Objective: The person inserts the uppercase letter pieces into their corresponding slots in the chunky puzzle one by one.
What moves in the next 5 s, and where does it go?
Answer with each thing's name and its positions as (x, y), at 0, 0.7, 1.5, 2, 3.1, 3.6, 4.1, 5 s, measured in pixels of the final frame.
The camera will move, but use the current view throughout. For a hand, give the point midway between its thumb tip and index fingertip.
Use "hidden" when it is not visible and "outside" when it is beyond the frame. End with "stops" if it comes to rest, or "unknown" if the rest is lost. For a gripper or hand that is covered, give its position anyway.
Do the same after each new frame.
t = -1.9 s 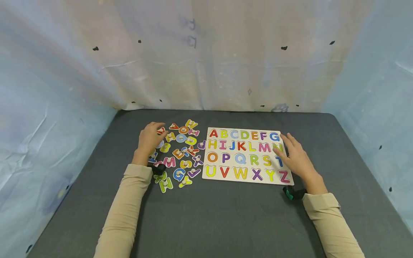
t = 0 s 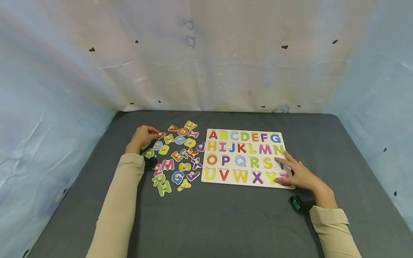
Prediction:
red letter A piece: (161, 135) (172, 133) (199, 134) (211, 134) stops
left hand: (155, 134) (167, 132) (194, 133) (206, 133) (210, 134) (210, 134) (198, 135) (163, 143)

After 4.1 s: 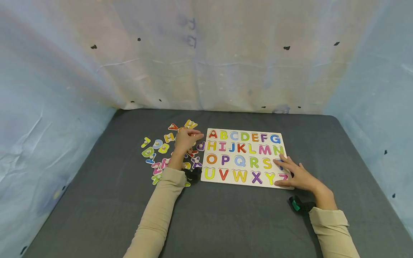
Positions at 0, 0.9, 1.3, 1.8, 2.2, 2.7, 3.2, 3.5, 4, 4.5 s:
yellow letter B piece: (164, 148) (164, 148) (164, 148) (165, 148) (164, 148) (172, 143) (188, 141) (200, 138) (215, 136) (223, 135)
left hand: (199, 134) (164, 141) (160, 145) (159, 147) (160, 146) (168, 142) (184, 140) (195, 137) (212, 136) (221, 133)

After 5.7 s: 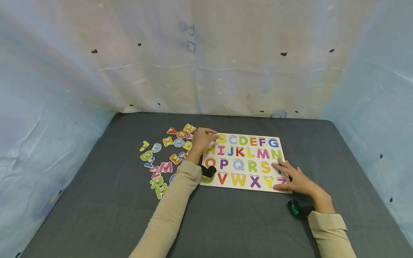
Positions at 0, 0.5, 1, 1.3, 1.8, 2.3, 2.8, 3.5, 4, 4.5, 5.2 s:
light blue letter C piece: (156, 148) (156, 148) (156, 148) (156, 148) (156, 148) (157, 147) (159, 151) (165, 147) (187, 146) (210, 141) (230, 139)
left hand: (215, 134) (199, 134) (174, 139) (160, 142) (152, 146) (152, 147) (153, 150) (160, 146) (183, 146) (206, 141) (227, 138)

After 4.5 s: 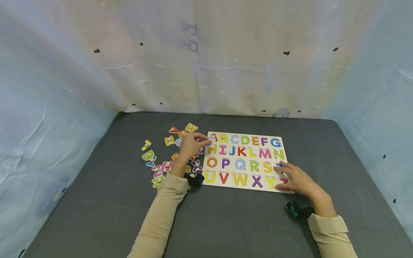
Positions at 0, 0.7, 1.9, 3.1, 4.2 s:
light blue letter C piece: (211, 140) (232, 139) stops
left hand: (207, 141) (229, 138) (232, 138) (199, 135) (149, 150)

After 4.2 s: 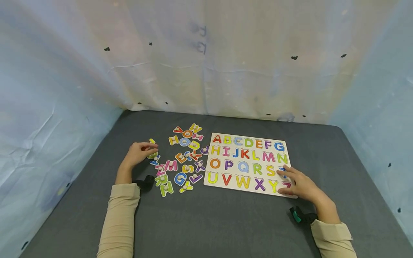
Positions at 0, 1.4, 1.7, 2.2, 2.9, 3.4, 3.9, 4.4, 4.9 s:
green letter D piece: (153, 155) (153, 151) (163, 149) (183, 150) (217, 148) (237, 144) (248, 143) stops
left hand: (154, 148) (150, 151) (160, 149) (180, 150) (215, 147) (235, 144) (245, 140) stops

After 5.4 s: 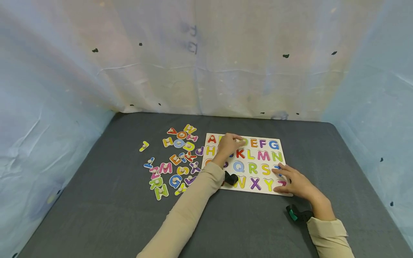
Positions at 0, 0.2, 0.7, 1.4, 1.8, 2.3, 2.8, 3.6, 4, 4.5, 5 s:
orange letter E piece: (176, 159) (176, 159) (176, 159) (176, 159) (176, 159) (176, 161) (177, 157) (206, 146) (228, 147) (246, 147) (253, 142)
left hand: (242, 141) (238, 143) (216, 146) (178, 149) (172, 156) (172, 160) (172, 156) (203, 146) (226, 148) (243, 147) (250, 141)

